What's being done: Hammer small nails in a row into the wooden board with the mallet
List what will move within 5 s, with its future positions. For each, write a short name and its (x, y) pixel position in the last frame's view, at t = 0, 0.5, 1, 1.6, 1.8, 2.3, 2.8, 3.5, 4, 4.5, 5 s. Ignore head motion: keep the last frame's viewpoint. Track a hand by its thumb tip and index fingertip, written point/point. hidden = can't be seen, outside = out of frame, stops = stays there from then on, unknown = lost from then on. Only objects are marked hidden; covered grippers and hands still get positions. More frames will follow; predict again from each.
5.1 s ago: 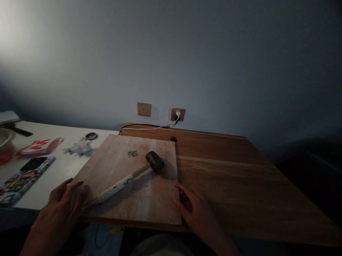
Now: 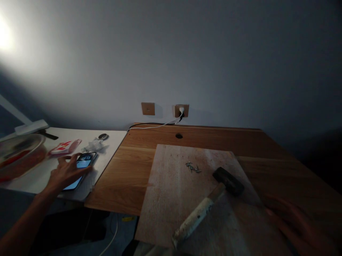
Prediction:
black-headed mallet with white handle: (207, 203) (207, 203) (207, 203) (226, 207) (242, 210) (246, 207) (251, 202) (250, 203) (251, 204) (277, 213) (259, 206)

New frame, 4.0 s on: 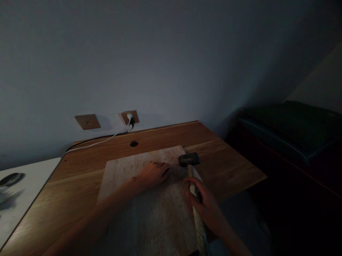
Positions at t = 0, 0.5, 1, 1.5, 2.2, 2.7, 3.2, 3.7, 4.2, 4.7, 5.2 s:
black-headed mallet with white handle: (194, 191) (208, 191) (200, 189) (199, 189) (196, 180) (191, 177) stops
left hand: (170, 171)/(167, 173) (170, 156)/(173, 157) (166, 158)/(173, 156) (169, 159)/(176, 157) (170, 159)/(174, 152) stops
right hand: (189, 191)/(185, 181) (199, 180)/(194, 179) (193, 188)/(195, 171) (193, 190)/(192, 171) (186, 170)/(186, 169) (179, 165)/(181, 164) stops

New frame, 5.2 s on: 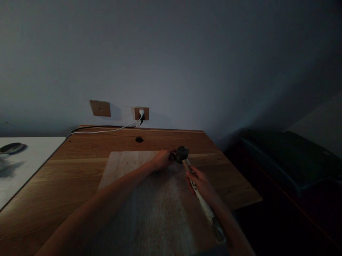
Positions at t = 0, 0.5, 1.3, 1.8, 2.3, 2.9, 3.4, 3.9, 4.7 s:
black-headed mallet with white handle: (193, 183) (193, 184) (193, 187) (193, 190) (192, 189) (192, 189) (192, 189) (192, 189) (185, 184)
left hand: (172, 162)/(177, 156) (172, 162)/(177, 155) (172, 162)/(178, 155) (169, 173)/(173, 170) (166, 158)/(169, 157) (164, 160)/(167, 160) (163, 161)/(165, 161) (167, 161)/(171, 159) (164, 162)/(171, 156)
right hand: (185, 170)/(184, 171) (184, 170)/(183, 172) (185, 173)/(185, 176) (186, 175)/(186, 178) unknown

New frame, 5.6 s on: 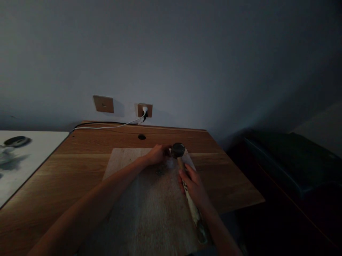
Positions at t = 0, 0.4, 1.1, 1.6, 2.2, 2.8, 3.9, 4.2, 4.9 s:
black-headed mallet with white handle: (184, 181) (184, 182) (188, 181) (190, 181) (186, 180) (178, 181) (177, 183) (177, 183) (181, 181)
left hand: (169, 160)/(173, 152) (168, 159)/(173, 152) (166, 168)/(170, 170) (159, 157)/(164, 158) (162, 160)/(167, 154) (161, 159)/(166, 152) (159, 159)/(167, 150) (160, 159)/(166, 152) (161, 161)/(163, 153)
right hand: (177, 169)/(179, 175) (177, 170)/(179, 176) (183, 167)/(184, 172) (185, 167)/(184, 170) (179, 166)/(178, 168) (172, 169)/(173, 173) (170, 170)/(171, 175) (170, 170)/(171, 174) (174, 167)/(176, 172)

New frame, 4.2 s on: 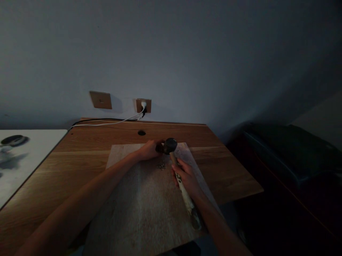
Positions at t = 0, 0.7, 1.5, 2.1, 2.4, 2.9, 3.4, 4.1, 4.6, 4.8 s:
black-headed mallet with white handle: (178, 176) (182, 174) (181, 174) (182, 174) (182, 175) (182, 174) (179, 176) (172, 175) stops
small metal nail: hidden hidden hidden (168, 154) (161, 146) (159, 146) (158, 148) (155, 148) stops
left hand: (160, 154)/(167, 146) (162, 156)/(164, 148) (162, 164)/(161, 164) (160, 160)/(164, 161) (155, 151)/(158, 151) (154, 152)/(157, 151) (155, 153)/(158, 149) (152, 154)/(159, 143) stops
right hand: (171, 164)/(173, 168) (175, 160)/(177, 166) (175, 161)/(176, 166) (175, 161)/(176, 166) (175, 162)/(176, 166) (175, 162)/(176, 166) (171, 163)/(171, 165) (164, 163)/(165, 168) stops

